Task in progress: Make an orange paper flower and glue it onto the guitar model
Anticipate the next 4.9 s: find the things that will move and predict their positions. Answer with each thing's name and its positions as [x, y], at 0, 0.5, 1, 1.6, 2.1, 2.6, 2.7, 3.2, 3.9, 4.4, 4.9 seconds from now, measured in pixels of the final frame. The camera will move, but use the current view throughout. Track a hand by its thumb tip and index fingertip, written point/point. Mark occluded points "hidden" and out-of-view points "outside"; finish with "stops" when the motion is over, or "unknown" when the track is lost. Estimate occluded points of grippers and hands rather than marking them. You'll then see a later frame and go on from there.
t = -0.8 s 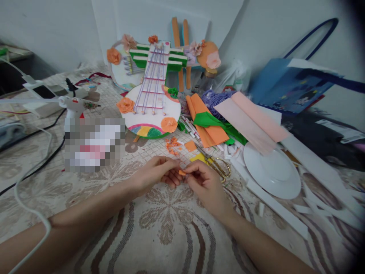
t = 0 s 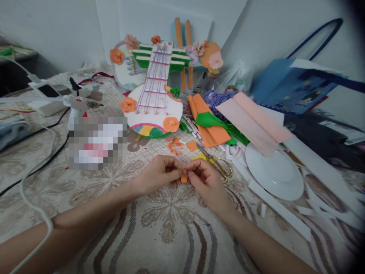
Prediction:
small orange paper piece: [184, 177] [183, 178] [181, 174] [185, 168] [184, 168] [184, 168] [184, 168] [184, 173] stops
right hand: [189, 173]/[187, 170] [189, 175]/[186, 173] [188, 175]/[185, 173] [188, 172]/[188, 171] [187, 173]/[187, 172] [188, 172]/[189, 173] [187, 173]/[188, 173] [190, 174]/[185, 175] [190, 178]/[182, 179] [187, 174]/[188, 176] [190, 178]/[186, 172]

